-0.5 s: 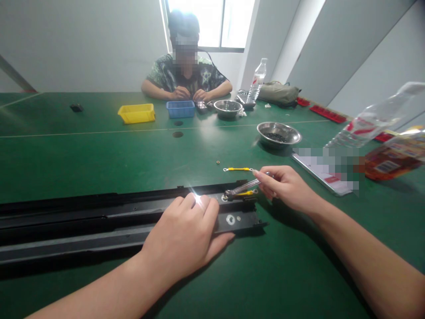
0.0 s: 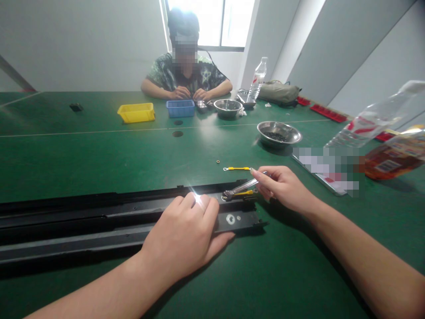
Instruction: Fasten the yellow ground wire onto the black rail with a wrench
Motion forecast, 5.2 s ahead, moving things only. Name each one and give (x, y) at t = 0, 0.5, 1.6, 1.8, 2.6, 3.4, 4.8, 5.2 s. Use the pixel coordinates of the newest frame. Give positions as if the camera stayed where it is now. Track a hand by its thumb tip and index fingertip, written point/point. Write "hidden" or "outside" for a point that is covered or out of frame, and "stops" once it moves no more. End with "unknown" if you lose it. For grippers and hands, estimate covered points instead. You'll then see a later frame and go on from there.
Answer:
silver wrench: (245, 186) (245, 190) (254, 185) (250, 181) (243, 195) (251, 186) (244, 196) (245, 196)
right hand: (251, 172)/(264, 191) (248, 182)/(267, 194) (256, 178)/(278, 193) (258, 166)/(274, 188) (250, 195)/(273, 208) (253, 179)/(270, 193) (255, 200)/(273, 213) (256, 201)/(275, 212)

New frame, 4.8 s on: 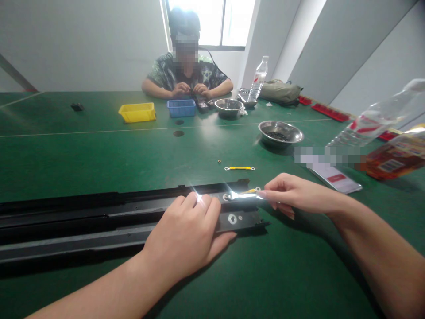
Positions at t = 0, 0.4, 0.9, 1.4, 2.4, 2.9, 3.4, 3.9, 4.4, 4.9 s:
silver wrench: (247, 196) (248, 196) (257, 182) (249, 184) (245, 196) (253, 191) (250, 184) (250, 184) (247, 187) (245, 195)
right hand: (259, 199)/(277, 212) (260, 200)/(279, 212) (260, 172)/(279, 188) (253, 171)/(268, 189) (256, 199)/(279, 211) (258, 189)/(275, 201) (256, 170)/(270, 189) (255, 170)/(268, 188) (249, 175)/(264, 190) (256, 199)/(277, 210)

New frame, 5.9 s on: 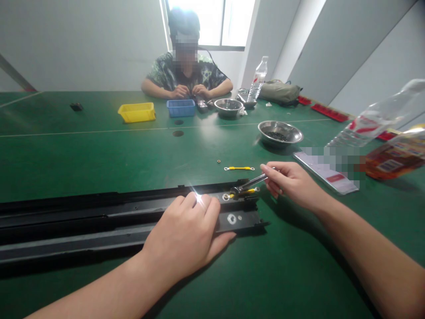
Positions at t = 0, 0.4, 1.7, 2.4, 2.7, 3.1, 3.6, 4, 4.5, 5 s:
silver wrench: (254, 182) (248, 184) (251, 194) (247, 186) (247, 185) (246, 191) (248, 196) (255, 182) (249, 183) (246, 184)
right hand: (258, 168)/(273, 186) (253, 171)/(265, 188) (258, 194)/(281, 208) (253, 172)/(266, 190) (251, 173)/(264, 189) (252, 187)/(270, 199) (260, 200)/(279, 212) (258, 169)/(273, 185) (255, 167)/(266, 184) (251, 168)/(261, 185)

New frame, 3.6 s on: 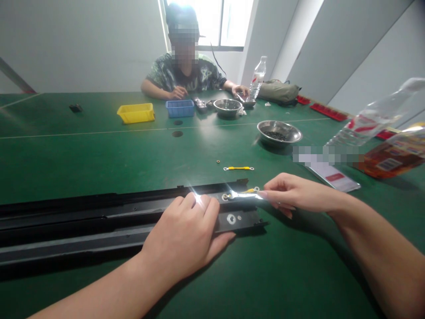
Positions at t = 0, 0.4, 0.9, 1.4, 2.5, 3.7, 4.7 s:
silver wrench: (247, 196) (254, 182) (248, 183) (245, 184) (244, 196) (244, 188) (248, 195)
right hand: (258, 200)/(278, 212) (256, 169)/(272, 185) (253, 167)/(265, 184) (249, 168)/(260, 185) (256, 200)/(275, 210) (248, 175)/(264, 191) (257, 198)/(278, 208)

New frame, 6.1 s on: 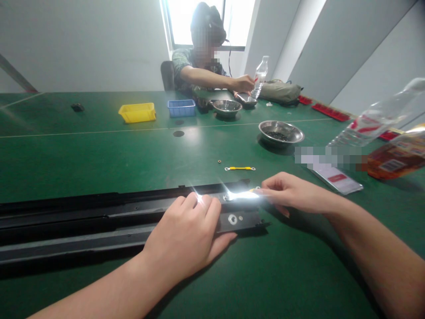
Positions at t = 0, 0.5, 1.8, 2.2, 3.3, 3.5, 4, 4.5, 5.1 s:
silver wrench: (245, 195) (249, 195) (247, 186) (247, 184) (247, 194) (247, 193) (251, 186) (249, 183) (246, 194)
right hand: (254, 196)/(274, 206) (259, 200)/(280, 212) (250, 176)/(264, 188) (251, 172)/(264, 185) (260, 197)/(283, 209) (259, 196)/(280, 208) (257, 183)/(275, 194) (256, 170)/(268, 186) (256, 196)/(277, 206)

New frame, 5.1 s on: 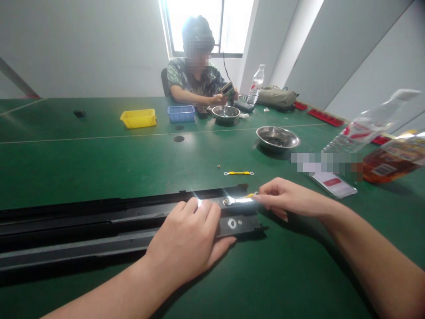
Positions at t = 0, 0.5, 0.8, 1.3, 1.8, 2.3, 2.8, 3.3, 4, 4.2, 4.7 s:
silver wrench: (244, 200) (248, 201) (256, 188) (246, 192) (245, 202) (254, 192) (246, 192) (244, 201) (250, 200) (255, 188) (245, 191)
right hand: (253, 202)/(272, 212) (258, 205)/(277, 215) (258, 179)/(275, 193) (250, 179)/(262, 194) (254, 205)/(276, 216) (254, 186)/(273, 198) (250, 179)/(262, 195) (249, 201)/(271, 212) (255, 196)/(275, 207) (257, 178)/(273, 194) (251, 180)/(264, 195)

